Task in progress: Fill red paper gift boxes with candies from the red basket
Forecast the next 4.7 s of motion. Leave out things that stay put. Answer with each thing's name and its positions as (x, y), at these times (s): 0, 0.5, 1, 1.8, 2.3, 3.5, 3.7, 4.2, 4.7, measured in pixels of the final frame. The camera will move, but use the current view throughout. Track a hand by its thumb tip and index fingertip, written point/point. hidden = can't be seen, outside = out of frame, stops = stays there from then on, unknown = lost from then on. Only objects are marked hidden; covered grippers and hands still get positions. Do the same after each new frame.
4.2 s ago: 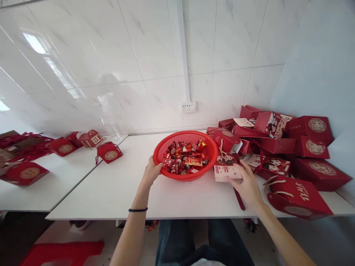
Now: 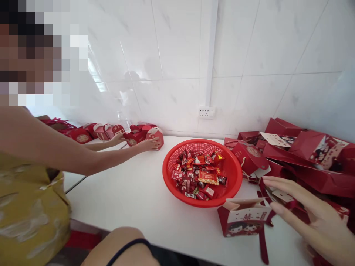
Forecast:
cartoon couple gift box: (244, 218) (244, 218) (239, 216) (250, 237) (233, 200) (216, 194) stops
yellow and red snack packet: (208, 177) (208, 177) (208, 177) (208, 177) (208, 177) (204, 149) (203, 145) (197, 141) (205, 139)
right hand: (271, 203)/(264, 182) (251, 205)/(249, 195) (264, 203)/(254, 200) (264, 214)/(255, 209) (246, 185)/(239, 188) (231, 157)/(227, 157) (215, 150)/(217, 143) (217, 145)/(219, 144) (213, 144)/(213, 143)

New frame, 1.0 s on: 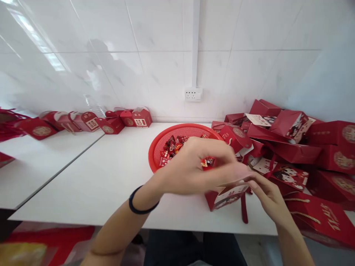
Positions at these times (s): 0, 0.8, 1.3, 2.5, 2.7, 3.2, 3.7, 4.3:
cartoon couple gift box: (227, 194) (236, 211) (221, 180) (205, 176) stops
yellow and red snack packet: (197, 161) (197, 161) (197, 161) (192, 134) (191, 130) (184, 126) (193, 123) (199, 125)
handful of red and orange candies: hidden hidden hidden hidden hidden hidden (198, 131) (205, 137)
left hand: (239, 164)/(228, 178) (229, 200)/(238, 181) (202, 167)/(207, 167) unknown
right hand: (248, 179)/(239, 177) (248, 188)/(240, 185) (233, 164)/(226, 168) (219, 140)/(215, 140) (204, 134)/(205, 127) (205, 128)/(207, 128) (201, 128)/(201, 127) (204, 125)/(204, 123)

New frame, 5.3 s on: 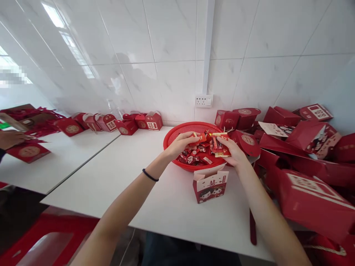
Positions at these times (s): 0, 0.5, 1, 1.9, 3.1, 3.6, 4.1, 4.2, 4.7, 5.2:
cartoon couple gift box: (210, 185) (210, 185) (210, 185) (205, 188) (202, 179) (202, 183) (201, 179) (201, 179) (197, 186) (195, 185)
yellow and red snack packet: (221, 146) (227, 141) (237, 138) (239, 147) (220, 150) (201, 176) hidden hidden hidden hidden
handful of red and orange candies: (207, 138) (214, 142) (220, 140) (219, 157) (200, 183) (200, 183) (200, 183) hidden hidden hidden
left hand: (202, 138)/(199, 142) (214, 142)/(210, 136) (205, 137)/(209, 131) (202, 169)/(205, 172) (197, 182)/(206, 168) (199, 191)/(208, 168) (198, 181)/(205, 167) (197, 180)/(202, 167) (189, 169)/(189, 155) (188, 176)/(190, 170)
right hand: (215, 138)/(213, 136) (218, 140)/(217, 135) (226, 137)/(226, 132) (227, 158)/(224, 145) (215, 148)/(211, 144) (205, 176)/(202, 171) (214, 165)/(209, 164) (221, 160)/(216, 160) (207, 175)/(203, 156) (202, 177)/(198, 174)

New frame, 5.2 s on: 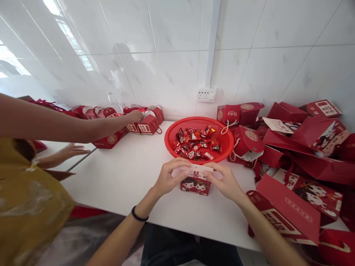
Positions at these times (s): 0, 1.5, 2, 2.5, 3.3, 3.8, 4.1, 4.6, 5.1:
cartoon couple gift box: (196, 180) (125, 131) stops
red gift box with white lining: (286, 212) (286, 212) (286, 212) (283, 210) (249, 188) (232, 183) (245, 182) (219, 186) (202, 187)
red gift box with rope handles: (337, 248) (337, 248) (337, 248) (337, 248) (337, 248) (349, 250) (335, 239) (266, 175) (265, 172)
dark red handle strap: (251, 231) (251, 231) (251, 231) (251, 231) (251, 231) (251, 231) (251, 231) (251, 231) (259, 216)
left hand: (190, 171)/(191, 165) (119, 129)/(117, 128) unknown
right hand: (204, 172)/(199, 169) (216, 166)/(214, 169) (222, 165)/(218, 165) (282, 215)/(299, 185) (252, 205)/(262, 170) (317, 237)/outside (320, 237)/(342, 215) (271, 172)/(275, 164) (253, 209)/(248, 210)

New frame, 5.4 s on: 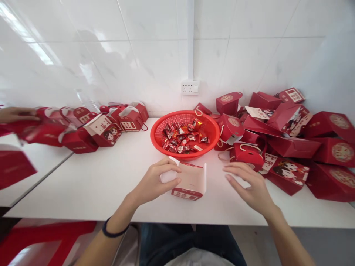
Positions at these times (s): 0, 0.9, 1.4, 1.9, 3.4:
red gift box with white lining: (189, 181) (192, 191) (188, 180) stops
dark red handle strap: (248, 191) (257, 176) stops
left hand: (180, 179)/(181, 175) (176, 187)/(180, 170) (171, 163)/(174, 159) unknown
right hand: (229, 176)/(223, 172) (198, 199)/(197, 165) (206, 160)/(204, 152) (187, 131)/(188, 130) (193, 130)/(198, 126)

